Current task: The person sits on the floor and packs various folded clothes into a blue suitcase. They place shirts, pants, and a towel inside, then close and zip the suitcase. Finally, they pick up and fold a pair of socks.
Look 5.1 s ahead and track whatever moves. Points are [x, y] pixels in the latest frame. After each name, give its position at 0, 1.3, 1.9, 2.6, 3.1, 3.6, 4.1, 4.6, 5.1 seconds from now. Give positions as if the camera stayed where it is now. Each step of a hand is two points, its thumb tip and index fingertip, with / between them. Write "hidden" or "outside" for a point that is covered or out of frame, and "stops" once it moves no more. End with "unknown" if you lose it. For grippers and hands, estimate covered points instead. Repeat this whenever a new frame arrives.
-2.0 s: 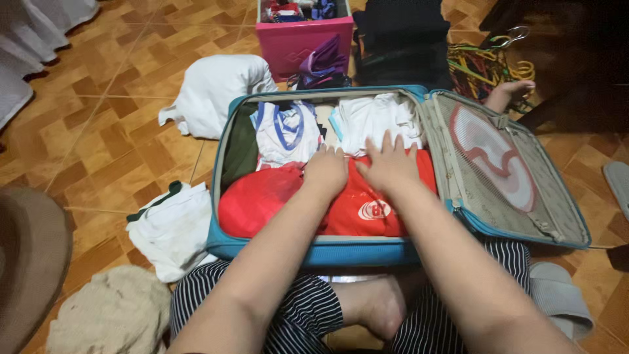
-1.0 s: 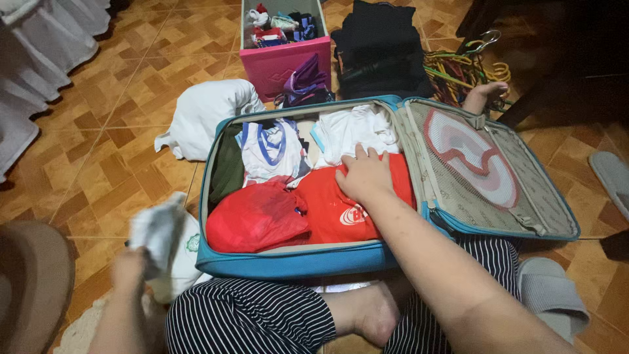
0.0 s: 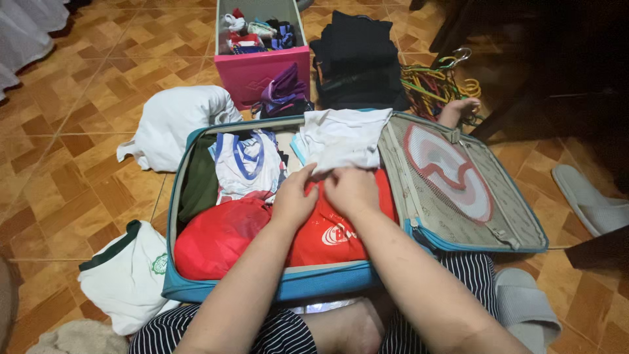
white shirt with small lettering: [344, 140] [331, 140] [317, 142] [337, 141] [326, 144] [328, 147] [328, 153] [339, 138] [339, 138]
white shirt with green collar and logo: [128, 275] [128, 275] [128, 275] [128, 275] [128, 275] [128, 275] [121, 271] [58, 257] [280, 163]
left hand: [316, 188]/[313, 166] [316, 195]/[327, 178] [315, 195]/[325, 176] [317, 194]/[321, 177] [317, 193]/[319, 181] [295, 229]/[301, 204] [167, 307]/[150, 269] [71, 251]/[76, 245] [283, 208]/[284, 177]
right hand: [329, 181]/[335, 181] [332, 176]/[348, 156] [327, 132]/[352, 122] [309, 137]/[313, 134] [328, 173]/[329, 142] [334, 173]/[332, 139] [330, 178]/[329, 142] [327, 176]/[329, 141] [328, 172]/[330, 140]

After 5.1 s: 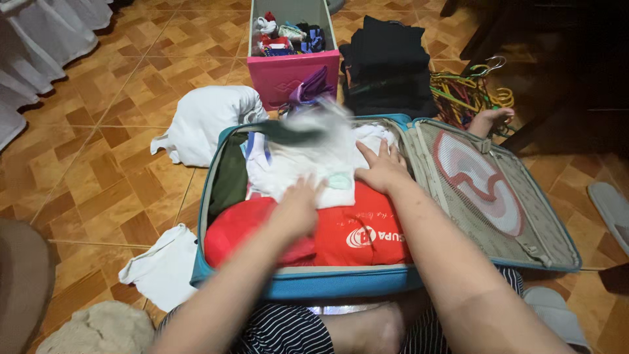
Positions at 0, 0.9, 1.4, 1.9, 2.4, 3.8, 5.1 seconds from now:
white shirt with green collar and logo: [310, 162] [331, 166] [316, 151] [316, 155] [314, 163] [327, 159] [327, 159]
white shirt with black letter N: [163, 267] [163, 267] [163, 267] [163, 267] [163, 267] [170, 260] [278, 166]
left hand: [311, 205]/[313, 176] [318, 165]/[315, 143] [318, 147]/[303, 125] [314, 142]/[304, 126] [319, 176]/[300, 144] [161, 273]/[149, 271] [248, 181]/[245, 169]
right hand: [355, 174]/[359, 143] [360, 154]/[363, 144] [328, 143]/[328, 122] [319, 146]/[328, 125] [334, 185]/[330, 149] [326, 188]/[338, 163] [326, 185]/[339, 161]

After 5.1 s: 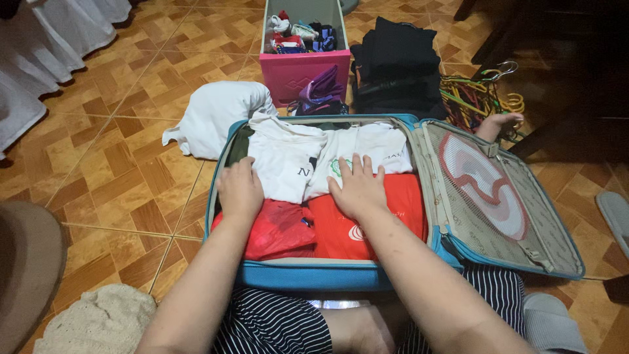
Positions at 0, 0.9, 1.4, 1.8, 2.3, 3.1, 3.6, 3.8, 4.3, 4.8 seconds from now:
white shirt with black letter N: [283, 159] [280, 151] [281, 147] [286, 151] [269, 158] stops
beige knitted garment: [96, 321] [96, 321] [96, 321] [96, 321] [65, 351] [111, 191] [314, 181] [313, 181] [306, 185] [321, 178]
left hand: [254, 173]/[251, 161] [295, 159]/[271, 128] [288, 144]/[270, 123] [288, 148]/[270, 123] [145, 278]/[103, 278] [92, 220]/[119, 192] [295, 186]/[287, 177] [294, 186]/[256, 159] [311, 171]/[307, 150] [307, 175]/[282, 139]
right hand: [330, 180]/[344, 157] [294, 157]/[299, 135] [291, 144]/[296, 122] [316, 226]/[314, 185] [313, 229]/[306, 191] [319, 232]/[315, 193] [365, 164]/[362, 150] [359, 168]/[369, 145] [334, 180]/[353, 157] [361, 158]/[377, 133]

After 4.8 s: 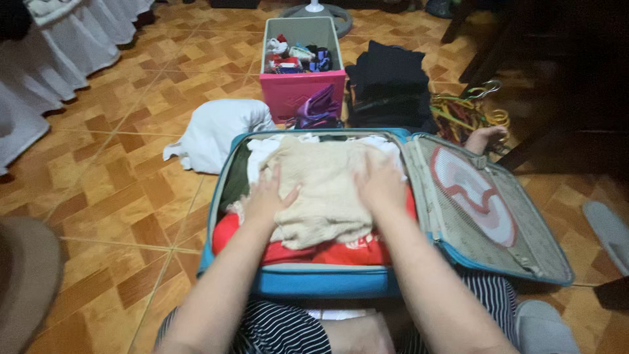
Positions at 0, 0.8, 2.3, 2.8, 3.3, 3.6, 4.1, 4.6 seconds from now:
beige knitted garment: [316, 192] [309, 162] [379, 179] [361, 175] [318, 196] [326, 195] [310, 188] [309, 194]
left hand: [302, 188]/[278, 155] [260, 139]/[234, 133] [292, 193]/[276, 184] [295, 164]/[302, 153] [253, 209]/[222, 181] [265, 219]/[259, 194] [279, 170]/[249, 142] [264, 173]/[245, 160]
right hand: [353, 171]/[368, 148] [380, 123]/[383, 111] [418, 155]/[398, 155] [405, 155]/[392, 154] [391, 184]/[389, 182] [418, 178]/[418, 168] [353, 167]/[379, 145] [359, 168]/[391, 157]

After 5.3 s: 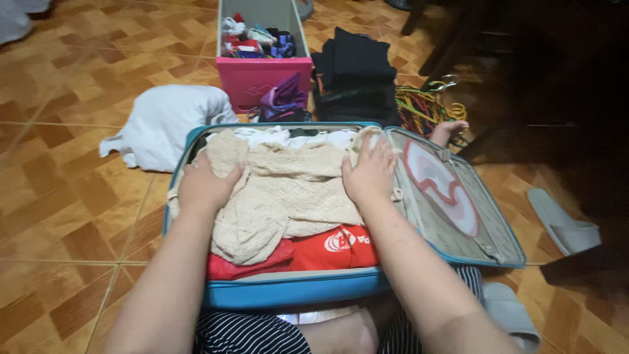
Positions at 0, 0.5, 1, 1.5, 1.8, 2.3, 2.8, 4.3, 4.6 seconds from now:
blue suitcase: [283, 210] [283, 210] [283, 210] [283, 210] [283, 210] [283, 210] [283, 210] [287, 220] [289, 241]
left hand: [243, 166]/[202, 150] [243, 183]/[202, 162] [238, 180]/[179, 166] [249, 154]/[224, 138] [247, 155]/[222, 133] [263, 196]/[213, 158] [262, 227]/[233, 180] [276, 257]/[237, 196] [269, 244]/[236, 197]
right hand: [344, 159]/[366, 134] [331, 143]/[364, 131] [333, 164]/[362, 144] [331, 162]/[360, 142] [329, 159]/[365, 141] [335, 200]/[373, 173] [340, 219]/[354, 187] [509, 226]/[548, 216] [468, 189]/[516, 166]

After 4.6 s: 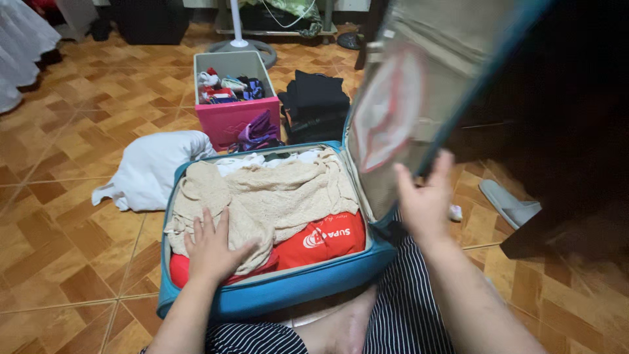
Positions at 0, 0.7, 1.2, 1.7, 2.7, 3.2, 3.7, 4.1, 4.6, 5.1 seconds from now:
blue suitcase: [271, 226] [269, 218] [266, 225] [265, 226] [269, 227] [266, 229] [265, 212] [267, 212] [257, 208] [258, 205]
left hand: [256, 245]/[223, 208] [164, 220]/[186, 216] [161, 226]/[156, 240] [160, 228]/[157, 222] [167, 227]/[170, 222] [169, 222]/[155, 212] [347, 145]/[336, 135] [333, 142]/[332, 138] [310, 128]/[305, 125] [309, 130]/[306, 124]
right hand: [400, 166]/[428, 144] [312, 260]/[303, 234] [352, 154]/[354, 146] [348, 150]/[354, 159] [336, 126]/[338, 131] [341, 146]/[341, 153] [344, 158]/[345, 152] [339, 164]/[348, 160] [340, 162]/[348, 161] [329, 186]/[347, 161]

